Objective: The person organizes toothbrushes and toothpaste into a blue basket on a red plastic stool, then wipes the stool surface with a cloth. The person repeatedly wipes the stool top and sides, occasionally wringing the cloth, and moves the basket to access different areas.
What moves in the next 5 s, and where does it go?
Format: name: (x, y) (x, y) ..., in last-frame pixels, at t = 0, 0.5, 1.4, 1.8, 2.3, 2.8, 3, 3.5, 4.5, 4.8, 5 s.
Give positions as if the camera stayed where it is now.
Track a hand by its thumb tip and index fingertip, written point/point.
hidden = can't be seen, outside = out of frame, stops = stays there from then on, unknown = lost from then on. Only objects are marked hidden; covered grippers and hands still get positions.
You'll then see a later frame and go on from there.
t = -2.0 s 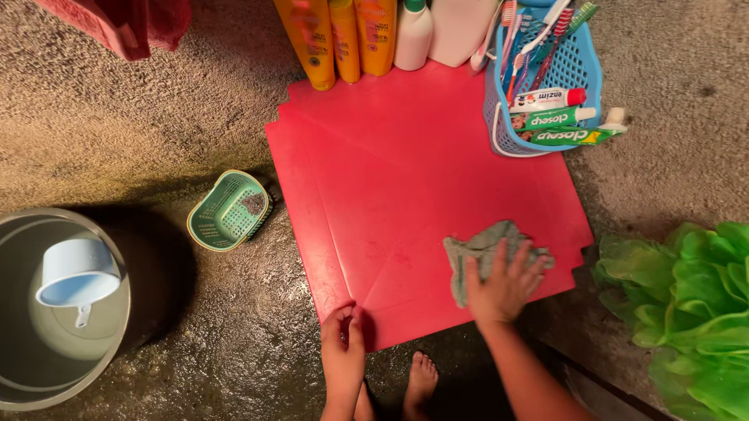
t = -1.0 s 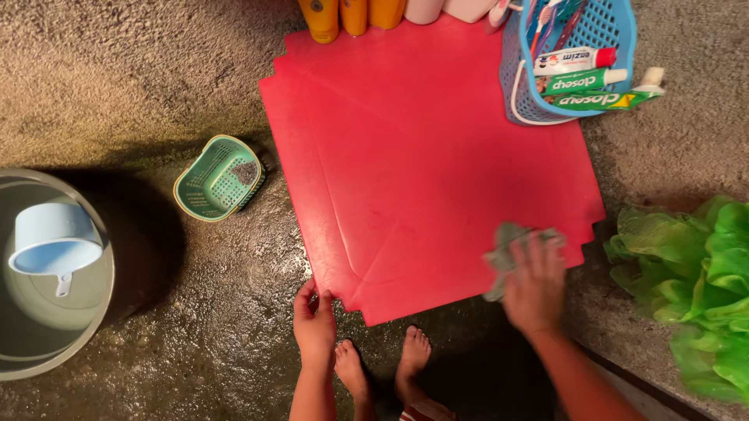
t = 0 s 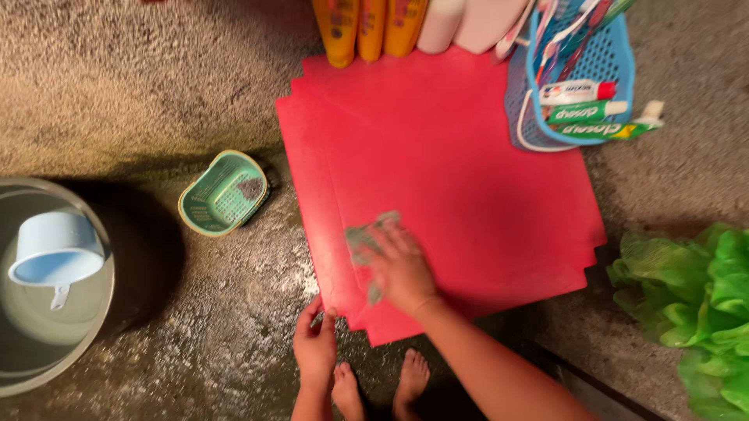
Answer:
grey-green striped cloth: (372, 246) (489, 165) (465, 80) (459, 67) (400, 72) (387, 78) (376, 91) (361, 80) (387, 82) (324, 93) (291, 91)
left hand: (331, 311)/(321, 299) (329, 314)/(322, 302) (339, 319)/(329, 316) (337, 318)/(328, 309) (339, 324)/(332, 309) (329, 322)/(323, 310) (330, 324)/(324, 314) (336, 326)/(328, 314) stops
right hand: (376, 270)/(363, 246) (490, 174)/(487, 155) (443, 91)/(465, 72) (439, 71)/(453, 51) (381, 88)/(392, 63) (374, 87)/(385, 63) (363, 103)/(371, 79) (347, 91)/(355, 60) (369, 96)/(389, 69) (310, 114)/(319, 84) (277, 111)/(276, 87)

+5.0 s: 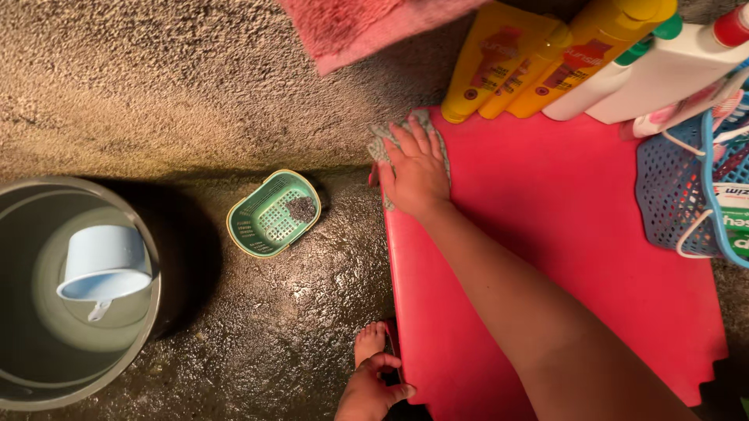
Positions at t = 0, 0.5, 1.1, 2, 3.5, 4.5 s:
grey-green striped cloth: (404, 146) (390, 267) (554, 283) (413, 315) (392, 263) (579, 360)
left hand: (410, 394)/(396, 370) (405, 384)/(388, 356) (418, 371)/(383, 341) (384, 343)/(396, 338) (345, 316)/(339, 304) (400, 383)/(376, 360)
right hand: (384, 166)/(387, 139) (381, 305)/(360, 293) (545, 303)/(545, 278) (397, 340)/(390, 314) (376, 287)/(365, 264) (560, 373)/(586, 351)

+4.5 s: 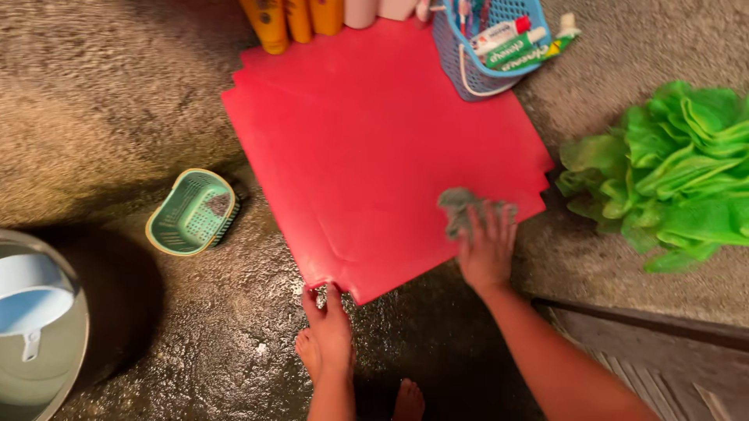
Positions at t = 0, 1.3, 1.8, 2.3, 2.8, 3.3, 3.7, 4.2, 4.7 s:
grey-green striped cloth: (470, 214) (407, 302) (480, 178) (525, 118) (541, 144) (447, 222) (377, 251) (431, 195) (348, 217)
left hand: (331, 288)/(314, 285) (353, 291)/(314, 272) (381, 264)/(304, 250) (376, 261)/(299, 245) (378, 256)/(301, 243) (385, 258)/(303, 249) (337, 230)/(306, 252) (334, 232)/(306, 254) (322, 238)/(295, 246)
right hand: (461, 232)/(473, 205) (408, 306)/(427, 295) (464, 199)/(479, 179) (517, 123)/(535, 100) (537, 168)/(550, 153) (427, 255)/(438, 235) (398, 268)/(398, 242) (403, 200)/(422, 180) (344, 257)/(331, 240)

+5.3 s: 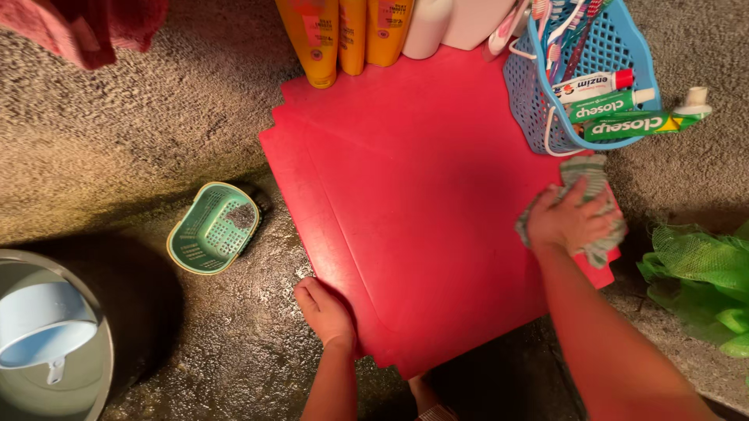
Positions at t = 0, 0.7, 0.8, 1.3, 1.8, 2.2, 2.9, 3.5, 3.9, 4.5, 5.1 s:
grey-green striped cloth: (579, 205) (314, 233) (283, 254) (258, 268) (256, 280) (309, 285) (362, 225) (276, 300) (426, 337) (418, 300) (554, 294)
small green basket with steel scourer: (213, 228) (213, 228) (213, 228) (213, 228) (230, 210) (305, 219) (375, 164) (293, 202) (293, 202) hidden hidden
left hand: (308, 277)/(317, 277) (298, 276)/(312, 269) (293, 277)/(296, 264) (233, 265)/(222, 267) (240, 258)/(238, 252) (280, 265)/(278, 260) (298, 290)/(303, 288) (262, 287)/(276, 274) (302, 325)/(322, 311) (321, 332)/(339, 306) (318, 317)/(330, 306)
right hand: (549, 186)/(580, 173) (302, 253)/(290, 236) (285, 274)/(275, 256) (266, 246)/(270, 237) (256, 251)/(256, 257) (318, 262)/(311, 266) (374, 198)/(363, 202) (282, 301)/(294, 283) (432, 358)/(454, 314) (385, 303)/(405, 264) (559, 287)/(554, 266)

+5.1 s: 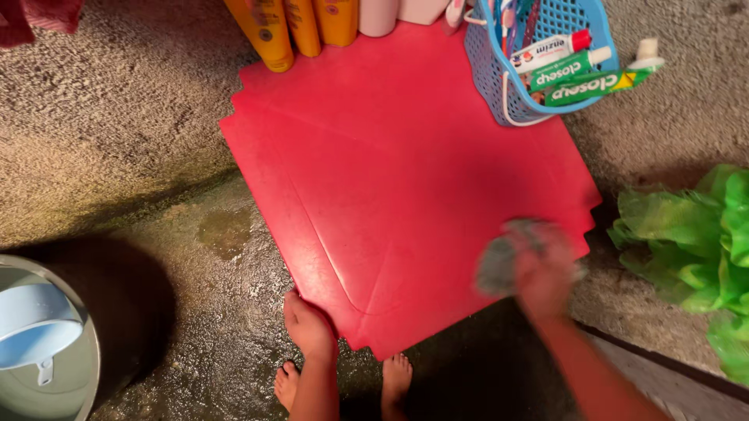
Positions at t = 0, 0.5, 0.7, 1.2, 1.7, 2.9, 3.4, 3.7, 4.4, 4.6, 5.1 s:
grey-green striped cloth: (517, 257) (395, 193) (332, 246) (484, 247) (457, 150) (482, 151) (399, 144) (527, 193) (559, 225) (495, 151) (482, 58)
blue basket of toothbrushes and toothpaste: (542, 49) (542, 49) (542, 49) (542, 49) (542, 49) (542, 49) (542, 49) (542, 49) (495, 121) (393, 191) (328, 259)
left hand: (289, 295)/(304, 284) (293, 292)/(299, 285) (293, 291)/(301, 282) (290, 287)/(298, 278) (299, 293)/(314, 294) (297, 296)/(305, 289) (290, 295)/(294, 291) (391, 204)/(387, 195) (490, 164)/(478, 144) (399, 248)/(374, 219) (344, 292)/(317, 269)
right hand: (522, 250)/(516, 230) (360, 210)/(373, 171) (306, 277)/(296, 242) (484, 277)/(477, 251) (431, 149)/(460, 117) (456, 149)/(487, 118) (392, 173)/(380, 142) (509, 210)/(511, 184) (494, 222)/(507, 196) (464, 185)/(478, 143) (465, 85)/(472, 49)

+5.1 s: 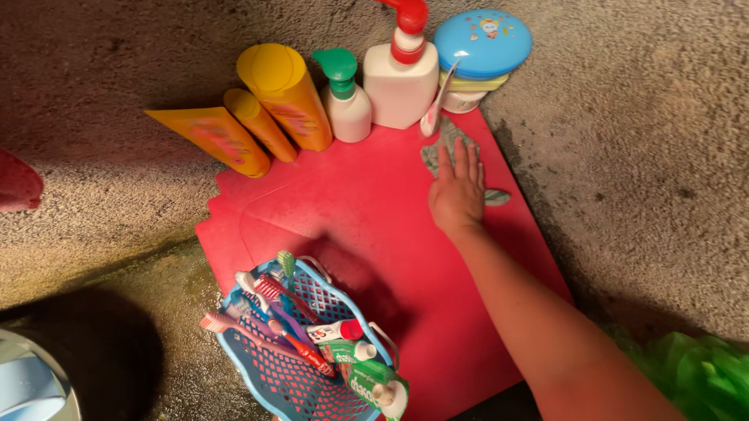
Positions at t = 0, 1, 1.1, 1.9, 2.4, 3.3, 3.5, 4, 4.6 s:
grey-green striped cloth: (454, 154) (550, 266) (557, 275) (512, 305) (473, 261) (562, 290) (541, 306) (531, 294) (523, 302)
blue basket of toothbrushes and toothpaste: (304, 345) (306, 331) (306, 332) (302, 328) (305, 325) (478, 243) (519, 202) (517, 171) (519, 161)
left hand: (317, 387)/(294, 358) (302, 369)/(283, 334) (301, 369)/(281, 334) (296, 374)/(275, 337) (302, 375)/(279, 338) (454, 320)/(430, 275) (497, 272)/(472, 230) (504, 239)/(477, 201) (477, 242)/(440, 218)
right hand: (437, 180)/(444, 145) (523, 280)/(549, 258) (530, 290)/(557, 269) (506, 328)/(525, 302) (446, 279)/(448, 253) (503, 279)/(522, 255) (512, 306)/(533, 286) (511, 313)/(532, 292) (510, 325)/(530, 305)

